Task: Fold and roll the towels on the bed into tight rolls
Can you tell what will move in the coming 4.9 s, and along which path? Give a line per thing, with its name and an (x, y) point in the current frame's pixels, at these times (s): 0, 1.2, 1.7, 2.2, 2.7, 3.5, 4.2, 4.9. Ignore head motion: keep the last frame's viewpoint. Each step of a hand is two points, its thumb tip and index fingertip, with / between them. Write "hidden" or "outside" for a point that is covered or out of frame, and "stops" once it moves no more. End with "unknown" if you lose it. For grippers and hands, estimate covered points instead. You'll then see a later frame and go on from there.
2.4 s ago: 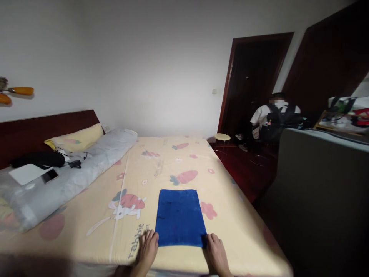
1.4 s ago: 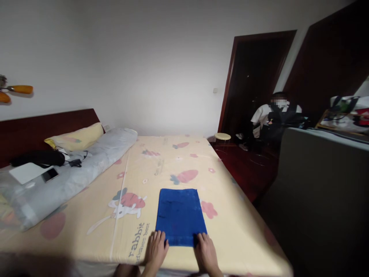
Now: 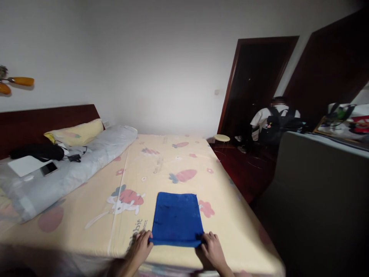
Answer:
left hand: (147, 243)/(153, 240) (155, 238)/(159, 236) (153, 241)/(159, 235) (151, 237)/(156, 232) (174, 239)/(178, 232) (154, 241)/(159, 234) (164, 238)/(169, 230) (155, 245)/(161, 231)
right hand: (206, 245)/(202, 244) (203, 247)/(198, 238) (206, 244)/(199, 240) (204, 240)/(200, 235) (185, 239)/(180, 238) (205, 244)/(198, 237) (195, 238)/(188, 231) (203, 245)/(195, 232)

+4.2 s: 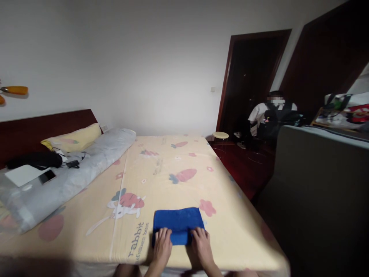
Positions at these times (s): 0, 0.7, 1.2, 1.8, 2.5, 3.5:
left hand: (166, 240)/(171, 231) (157, 248)/(163, 233) (158, 239)/(162, 235) (175, 245)/(180, 231) (157, 241)/(162, 229) (173, 240)/(178, 226)
right hand: (197, 238)/(190, 232) (206, 245)/(198, 232) (202, 236)/(199, 235) (186, 245)/(180, 233) (202, 237)/(195, 228) (184, 236)/(179, 228)

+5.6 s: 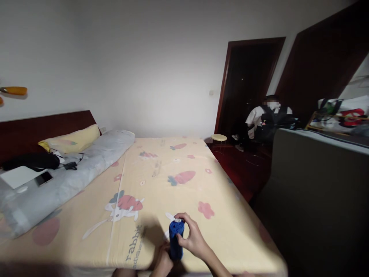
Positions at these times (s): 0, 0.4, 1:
blue towel: (176, 239) (181, 239) (221, 231)
right hand: (181, 236)/(175, 218) (189, 233)/(180, 221) (234, 215)/(225, 205)

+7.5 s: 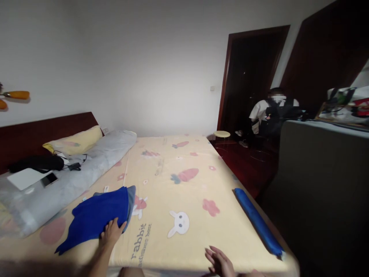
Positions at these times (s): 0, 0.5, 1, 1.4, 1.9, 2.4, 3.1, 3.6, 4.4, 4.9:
blue towel: (103, 213) (103, 213) (109, 208) (172, 220) (183, 234) (184, 241) (200, 246) (190, 227) (187, 213) (187, 215)
left hand: (122, 222)/(117, 221) (121, 222)/(121, 226) (109, 193)/(110, 196) (175, 204)/(173, 206) (185, 220)/(183, 223) (190, 222)/(188, 227) (187, 234)/(188, 232) (159, 207)/(154, 211) (120, 204)/(122, 204) (125, 199)/(124, 202)
right hand: (214, 249)/(212, 248) (215, 251)/(212, 249) (214, 250)/(212, 250) (185, 229)/(187, 216) (194, 236)/(194, 227) (194, 235)/(190, 236) (203, 224)/(207, 230) (232, 228)/(221, 221) (256, 204)/(249, 201) (252, 193)/(253, 193)

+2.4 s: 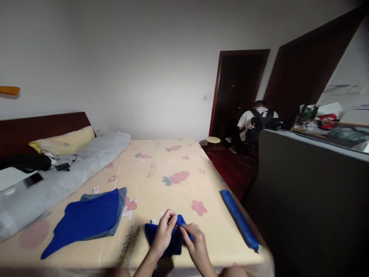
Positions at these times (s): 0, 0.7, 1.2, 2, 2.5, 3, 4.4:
blue towel: (172, 238) (187, 242) (179, 224) (176, 212) (177, 215) (175, 180) (179, 231)
left hand: (177, 215)/(176, 221) (175, 229)/(176, 227) (150, 204)/(145, 208) (112, 202)/(113, 202) (116, 198)/(115, 201) (119, 169)/(119, 169) (108, 254)/(110, 254)
right hand: (181, 228)/(178, 230) (189, 217)/(192, 222) (214, 221)/(205, 215) (235, 200)/(230, 198) (234, 192)/(235, 192) (229, 166)/(228, 165) (252, 253)/(248, 252)

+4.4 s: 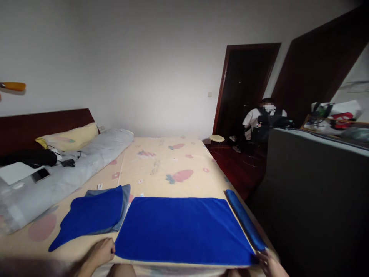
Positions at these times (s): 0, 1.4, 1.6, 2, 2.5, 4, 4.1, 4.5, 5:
left hand: (112, 250)/(115, 250) (102, 237)/(107, 230) unknown
right hand: (259, 256)/(254, 255) (242, 262)/(239, 246) (234, 254)/(233, 240) (181, 220)/(179, 208) (215, 207)/(218, 200) unknown

